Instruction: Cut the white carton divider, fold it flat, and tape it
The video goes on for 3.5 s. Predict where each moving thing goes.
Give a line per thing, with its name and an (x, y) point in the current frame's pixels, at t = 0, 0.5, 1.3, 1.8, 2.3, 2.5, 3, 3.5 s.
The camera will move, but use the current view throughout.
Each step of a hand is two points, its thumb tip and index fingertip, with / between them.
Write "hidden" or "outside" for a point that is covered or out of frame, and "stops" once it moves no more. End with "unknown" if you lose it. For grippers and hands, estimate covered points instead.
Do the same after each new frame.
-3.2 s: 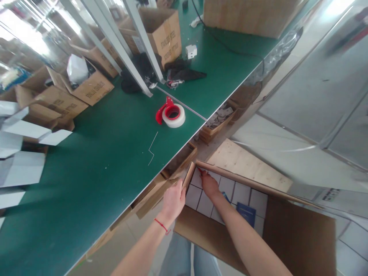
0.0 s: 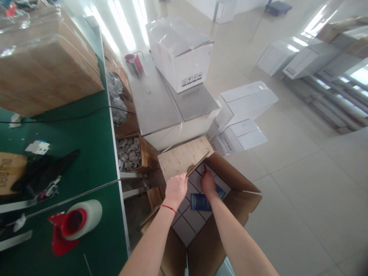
white cardboard carton with brown interior: (200, 213) (201, 204) (203, 208) (212, 212) (213, 213) (214, 212) (213, 209) hidden
red utility knife: (205, 169) (203, 167) (251, 195) (302, 208) (270, 195) (268, 193) (265, 192) (263, 193)
left hand: (187, 178)/(186, 178) (185, 178)/(185, 176) (184, 179)/(184, 177) (267, 218)/(252, 206) (263, 217)/(261, 215) (263, 217)/(262, 216) (261, 215)/(260, 214) unknown
right hand: (205, 173)/(205, 173) (202, 172)/(202, 171) (255, 209)/(252, 214) (313, 218)/(298, 214) (276, 200)/(273, 199) (272, 198)/(270, 197) (272, 197)/(269, 196) (269, 197)/(268, 197)

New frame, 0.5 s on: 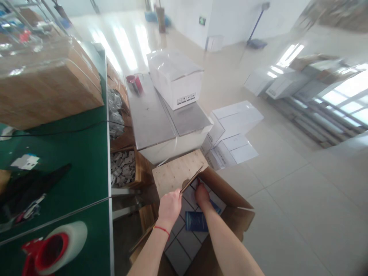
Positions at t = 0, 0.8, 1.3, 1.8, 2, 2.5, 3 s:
white cardboard carton with brown interior: (195, 225) (198, 229) (206, 233) (208, 234) (209, 233) (208, 230) hidden
red utility knife: (198, 182) (244, 214) (294, 226) (264, 213) (262, 211) (260, 210) (258, 210)
left hand: (179, 195)/(179, 193) (178, 197)/(179, 194) (262, 239)/(247, 225) (259, 238)/(256, 235) (258, 237)/(258, 237) (256, 236)/(256, 235) unknown
right hand: (197, 188)/(197, 187) (248, 229)/(246, 234) (305, 237)/(292, 233) (270, 218)/(268, 217) (267, 216)/(265, 215) (266, 214)/(264, 214) (264, 215)/(263, 215)

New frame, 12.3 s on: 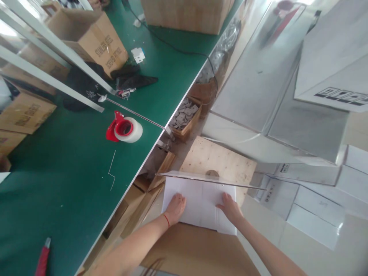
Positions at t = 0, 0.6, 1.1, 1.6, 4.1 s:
white cardboard carton with brown interior: (200, 215) (204, 216) (201, 212) (200, 203) (199, 199)
left hand: (182, 208)/(183, 204) (201, 211)/(203, 210) (200, 215)/(203, 209) (199, 219)/(202, 211) (189, 191)/(188, 180)
right hand: (220, 204)/(223, 197) (228, 209)/(228, 205) unknown

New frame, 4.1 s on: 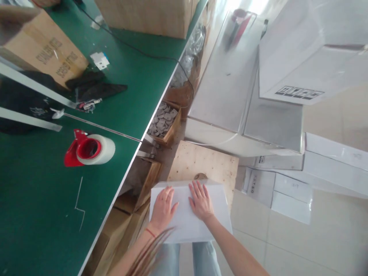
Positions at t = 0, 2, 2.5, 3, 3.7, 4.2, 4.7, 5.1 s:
white cardboard carton with brown interior: (189, 213) hidden hidden hidden (179, 212) stops
red tape dispenser with clear tape: (90, 150) (89, 154) (107, 151) (158, 194) (215, 196) (213, 195) (213, 196) (210, 197)
right hand: (190, 198)/(189, 185) (53, 169)/(75, 167) (77, 170)/(88, 165) (139, 211)/(147, 204) (213, 207)/(212, 202) (210, 203)/(211, 199) stops

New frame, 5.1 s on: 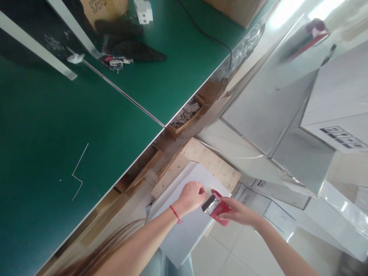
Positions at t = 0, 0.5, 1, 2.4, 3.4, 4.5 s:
white cardboard carton with brown interior: (186, 215) (186, 215) (186, 215) (186, 205) (184, 207) (192, 213)
red tape dispenser with clear tape: (216, 207) (216, 208) (216, 203) (202, 188) (204, 189) (257, 238)
left hand: (202, 194)/(204, 199) (207, 196)/(203, 195) (203, 181)/(200, 184) (184, 163)/(183, 167) (208, 226)/(204, 203) (204, 218)/(207, 199)
right hand: (218, 217)/(216, 213) (217, 217)/(213, 211) (212, 210)/(215, 210) (195, 183)/(196, 190) (199, 185)/(199, 190) (250, 231)/(251, 236)

